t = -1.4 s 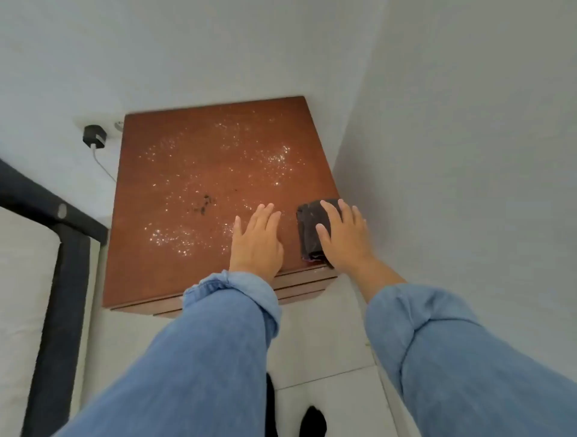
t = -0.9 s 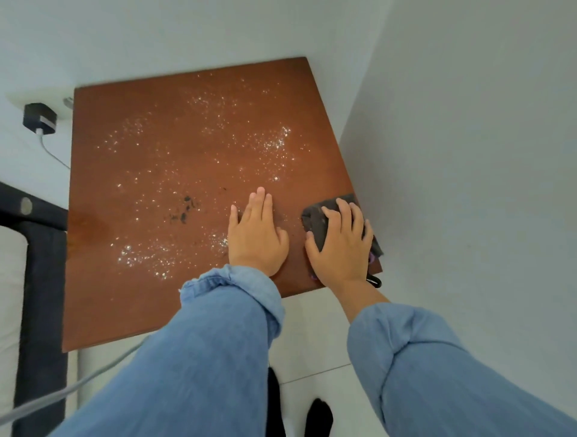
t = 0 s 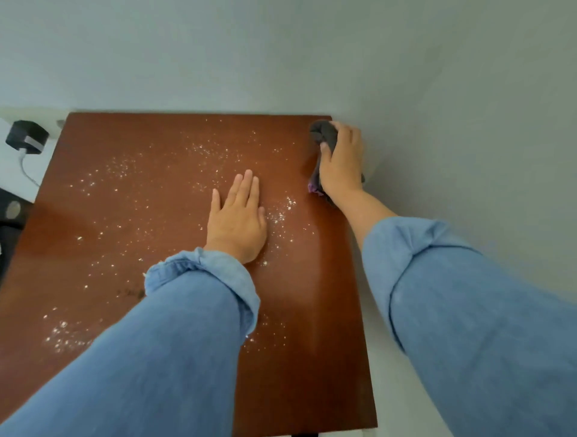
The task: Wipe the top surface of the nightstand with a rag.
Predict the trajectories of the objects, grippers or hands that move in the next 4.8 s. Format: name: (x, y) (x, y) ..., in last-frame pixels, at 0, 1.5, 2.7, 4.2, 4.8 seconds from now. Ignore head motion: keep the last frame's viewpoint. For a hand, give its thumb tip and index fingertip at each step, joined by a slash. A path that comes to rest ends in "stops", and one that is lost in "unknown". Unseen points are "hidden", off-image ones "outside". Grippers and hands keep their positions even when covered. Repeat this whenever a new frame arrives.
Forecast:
dark grey rag with purple trim: (323, 151) (312, 242) (306, 362) (289, 158) (253, 163)
left hand: (261, 201)/(255, 171) (257, 210)/(253, 179) (234, 276)/(230, 240) (217, 211)/(216, 177) (213, 210)/(212, 175)
right hand: (326, 142)/(333, 124) (304, 256)/(300, 234) (285, 378)/(281, 349) (296, 136)/(303, 127) (246, 151)/(236, 146)

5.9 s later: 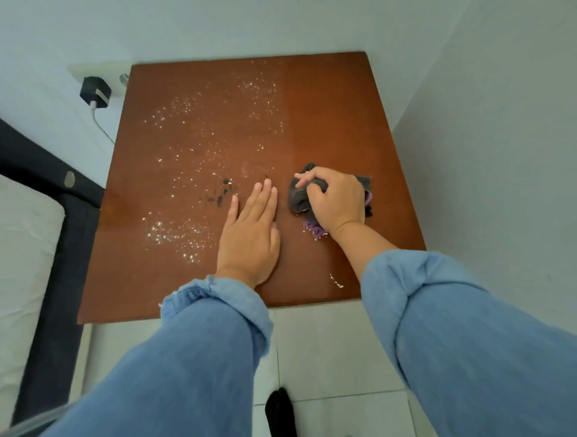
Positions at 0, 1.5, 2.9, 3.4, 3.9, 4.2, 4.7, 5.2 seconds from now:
dark grey rag with purple trim: (311, 198) (310, 115) (268, 168) (264, 165) (263, 256) (271, 314) (277, 284) (284, 115)
left hand: (272, 221)/(273, 185) (232, 131)/(229, 104) (228, 131)/(228, 104) (208, 232)/(210, 195) (207, 240)/(206, 206) (207, 242)/(205, 208) (207, 247)/(206, 212) (201, 148)/(196, 119)
right hand: (313, 183)/(300, 184) (323, 93)/(317, 76) (267, 171)/(251, 159) (267, 164)/(250, 155) (263, 258)/(243, 246) (270, 311)/(248, 301) (302, 239)/(277, 232) (308, 85)/(300, 60)

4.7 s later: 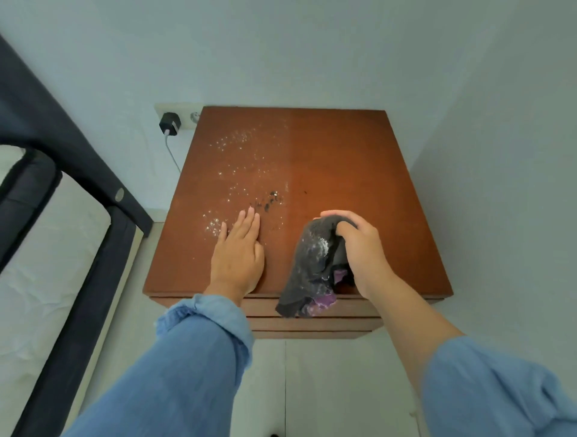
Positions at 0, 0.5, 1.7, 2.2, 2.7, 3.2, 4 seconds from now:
dark grey rag with purple trim: (316, 263) (323, 143) (274, 112) (273, 163) (272, 162) (258, 234) (261, 289)
left hand: (255, 235)/(256, 209) (254, 163)/(253, 142) (251, 156)/(252, 140) (252, 158)/(252, 142) (217, 239)/(223, 213) stops
right hand: (339, 228)/(320, 218) (343, 123)/(339, 105) (271, 113)/(263, 104) (271, 166)/(262, 152) (272, 162)/(263, 152) (260, 237)/(245, 220) (272, 296)/(250, 277)

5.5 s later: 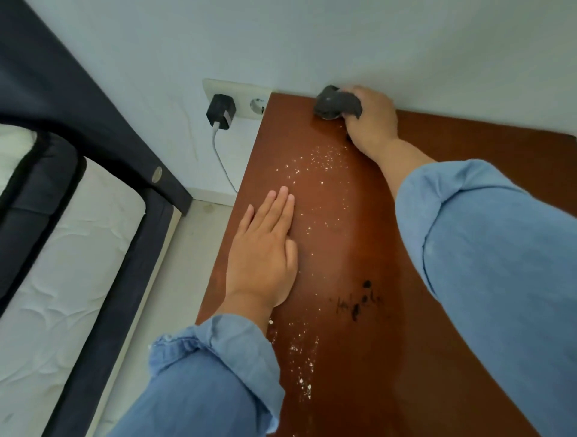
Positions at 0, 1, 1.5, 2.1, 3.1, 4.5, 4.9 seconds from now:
dark grey rag with purple trim: (338, 105) (319, 233) (305, 278) outside (324, 395) (280, 118) (269, 181)
left hand: (289, 233)/(291, 190) (241, 359)/(252, 302) (235, 365)/(250, 300) (236, 349)/(247, 301) (241, 353)/(248, 301) (257, 239)/(261, 198) (255, 243)/(259, 200)
right hand: (349, 109)/(337, 100) (339, 243)/(318, 216) (326, 289)/(299, 264) outside (317, 389)/(309, 357) (287, 126)/(272, 109) (275, 174)/(264, 162)

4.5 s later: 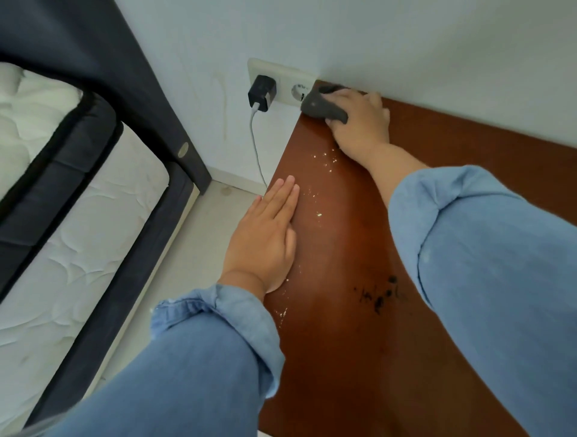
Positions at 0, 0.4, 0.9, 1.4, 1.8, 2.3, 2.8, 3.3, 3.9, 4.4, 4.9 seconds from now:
dark grey rag with purple trim: (324, 105) (306, 166) (305, 166) (266, 275) (265, 273) (203, 411) (256, 364) (308, 173) (321, 87) (276, 168) (276, 164)
left hand: (290, 221)/(296, 182) (288, 224)/(295, 183) (241, 329)/(253, 276) (233, 341)/(240, 283) (218, 396)/(191, 346) (209, 404)/(203, 371) (194, 398)/(181, 340) (271, 220)/(253, 192) (282, 190)/(284, 171) (281, 192)/(288, 186) (195, 296)/(204, 311)
right hand: (329, 114)/(316, 96) (314, 160)/(304, 147) (324, 168)/(304, 150) (282, 281)/(263, 255) (283, 280)/(264, 256) (228, 416)/(203, 390) (259, 346)/(238, 324) (315, 159)/(306, 139) (331, 78)/(323, 66) (288, 168)/(278, 149) (290, 165)/(278, 147)

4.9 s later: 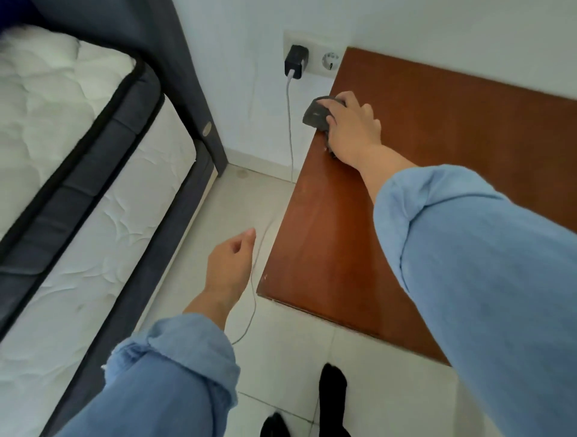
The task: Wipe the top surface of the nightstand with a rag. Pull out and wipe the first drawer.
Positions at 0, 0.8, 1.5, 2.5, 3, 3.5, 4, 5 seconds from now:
dark grey rag with purple trim: (320, 115) (287, 214) (259, 295) outside outside outside outside outside
wooden top drawer: (374, 348) (374, 348) (374, 348) (414, 367) (415, 360) (406, 393) (413, 431) (412, 435)
left hand: (257, 225)/(263, 241) (276, 249)/(287, 251) (263, 341)/(283, 315) (318, 360)/(298, 317) (300, 331)/(277, 289) (296, 359)/(256, 321) outside/(378, 385) outside/(408, 416)
right hand: (334, 114)/(322, 101) (301, 216)/(286, 193) (279, 297)/(255, 276) outside outside outside outside outside/(499, 436)

